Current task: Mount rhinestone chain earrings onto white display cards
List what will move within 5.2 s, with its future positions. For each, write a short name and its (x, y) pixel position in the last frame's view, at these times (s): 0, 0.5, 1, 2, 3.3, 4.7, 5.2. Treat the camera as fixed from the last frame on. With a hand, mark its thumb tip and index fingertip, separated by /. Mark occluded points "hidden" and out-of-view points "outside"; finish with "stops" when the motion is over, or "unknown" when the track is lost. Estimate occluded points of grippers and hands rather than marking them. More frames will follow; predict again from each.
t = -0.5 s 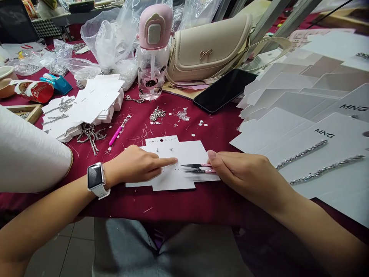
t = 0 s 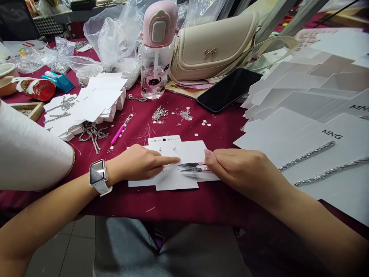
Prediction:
pink thread snips: (199, 167) (198, 167) (197, 165) (204, 163) (201, 165) (216, 140) hidden
white display card with earrings: (176, 164) (176, 164) (176, 164) (176, 164) (177, 166) (172, 160) (166, 158)
left hand: (161, 167)/(178, 160) (160, 167)/(179, 160) (168, 165)/(172, 157) (168, 157)/(163, 155) (183, 160)/(180, 155) (140, 120)/(137, 120) (151, 169)/(139, 142)
right hand: (205, 154)/(217, 170) (205, 155)/(217, 169) (204, 154)/(217, 167) (209, 151)/(220, 166) (206, 150)/(214, 168) (223, 144)/(223, 139) (179, 157)/(184, 139)

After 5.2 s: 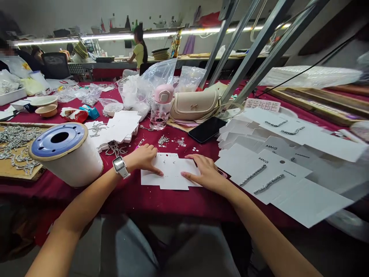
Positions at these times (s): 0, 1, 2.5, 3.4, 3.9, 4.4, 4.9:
white display card with earrings: (172, 171) (186, 155) (287, 116) stops
white display card: hidden hidden (125, 119) (194, 176) (193, 176) (191, 175) (187, 177)
left hand: (163, 175)/(154, 157) (162, 139)/(161, 135) (131, 135)/(129, 131) (182, 199)/(184, 178) unknown
right hand: (182, 170)/(184, 158) (225, 140)/(206, 138) (269, 83)/(262, 84) (171, 134)/(167, 134) (111, 151)/(108, 143) (118, 146)/(112, 144) (184, 131)/(182, 131)

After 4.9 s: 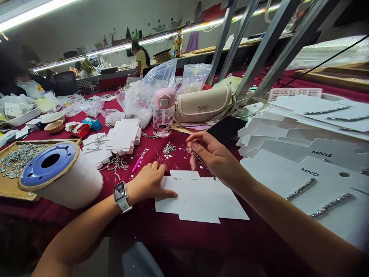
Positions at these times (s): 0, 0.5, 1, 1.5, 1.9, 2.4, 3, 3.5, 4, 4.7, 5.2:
white display card: (199, 198) (186, 200) (190, 198) (192, 199) (190, 190) (184, 191) (179, 192) (179, 192) (180, 193) (184, 195) (185, 195)
rhinestone chain earring: (203, 162) hidden hidden hidden (209, 156) hidden hidden (178, 188) (180, 187) (179, 176) (177, 178)
left hand: (178, 199)/(165, 175) (177, 186)/(172, 176) (181, 185)/(176, 172) (183, 186)/(178, 174) (178, 179)/(174, 171) (173, 177)/(171, 172) (160, 169)/(158, 173) (163, 174)/(159, 176) (171, 178)/(161, 172) (173, 177)/(170, 168) (173, 177)/(171, 168)
right hand: (187, 144)/(185, 144) (186, 173)/(179, 167) (182, 169)/(181, 166) (182, 169)/(180, 170) (201, 163)/(191, 155) (192, 172)/(180, 171) (185, 174)/(187, 177) (181, 182)/(183, 188) (182, 185)/(181, 188) (181, 173)/(181, 178) (179, 174)/(178, 178)

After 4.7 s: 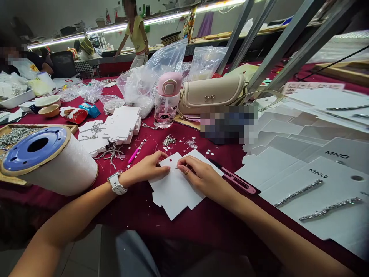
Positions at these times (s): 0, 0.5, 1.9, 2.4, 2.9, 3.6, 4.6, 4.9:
white display card: (180, 188) (181, 188) (189, 209) hidden hidden (191, 203) (182, 188) (182, 188)
rhinestone chain earring: (176, 168) (175, 170) (193, 204) hidden hidden (195, 202) (192, 185) (193, 186)
rhinestone chain earring: hidden hidden hidden hidden (128, 158) (201, 161) (205, 186) (205, 185)
left hand: (170, 168)/(168, 160) (170, 168)/(169, 160) (181, 187)/(180, 179) unknown
right hand: (180, 165)/(179, 170) (177, 166)/(176, 171) (205, 157)/(188, 146) (119, 158)/(122, 156) (128, 148)/(129, 147) (204, 153)/(203, 150) (192, 169)/(192, 171) (193, 168)/(193, 172)

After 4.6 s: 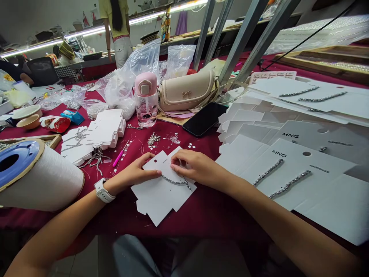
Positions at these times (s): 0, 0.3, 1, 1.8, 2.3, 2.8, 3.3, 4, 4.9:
white display card: (165, 186) (165, 186) (165, 186) (166, 147) (174, 159) (176, 195) (177, 203) (178, 202) (174, 198)
rhinestone chain earring: (174, 182) (174, 182) (174, 180) (165, 153) hidden hidden hidden hidden hidden
rhinestone chain earring: (186, 181) (185, 180) (181, 177) (173, 151) hidden hidden hidden hidden hidden
left hand: (164, 172)/(159, 163) (164, 172)/(160, 162) (165, 172)/(161, 161) (165, 152)/(165, 147) (165, 162)/(164, 158) (167, 212)/(174, 204) (178, 247)/(179, 210) (174, 213)/(172, 209) (170, 207)/(166, 204)
right hand: (172, 166)/(174, 168) (173, 166)/(174, 169) (169, 160)/(168, 157) (171, 143)/(175, 138) (180, 154)/(182, 159) (188, 211)/(182, 209) (195, 239)/(190, 215) (188, 209)/(186, 210) (187, 200)/(182, 206)

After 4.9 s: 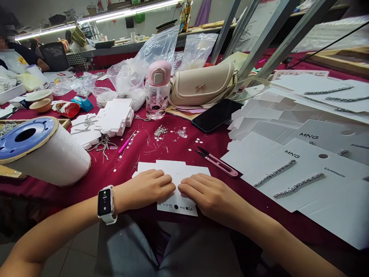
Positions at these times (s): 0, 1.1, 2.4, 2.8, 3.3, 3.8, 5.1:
white display card: (176, 185) (179, 175) (175, 174) stops
left hand: (171, 193)/(167, 190) (162, 190)/(174, 187) (161, 189)/(172, 185) stops
right hand: (189, 187)/(183, 193) (165, 133)/(165, 134) (174, 180)/(171, 181) (173, 178)/(170, 181) (171, 179)/(170, 182) (173, 179)/(169, 182) (173, 178)/(169, 182)

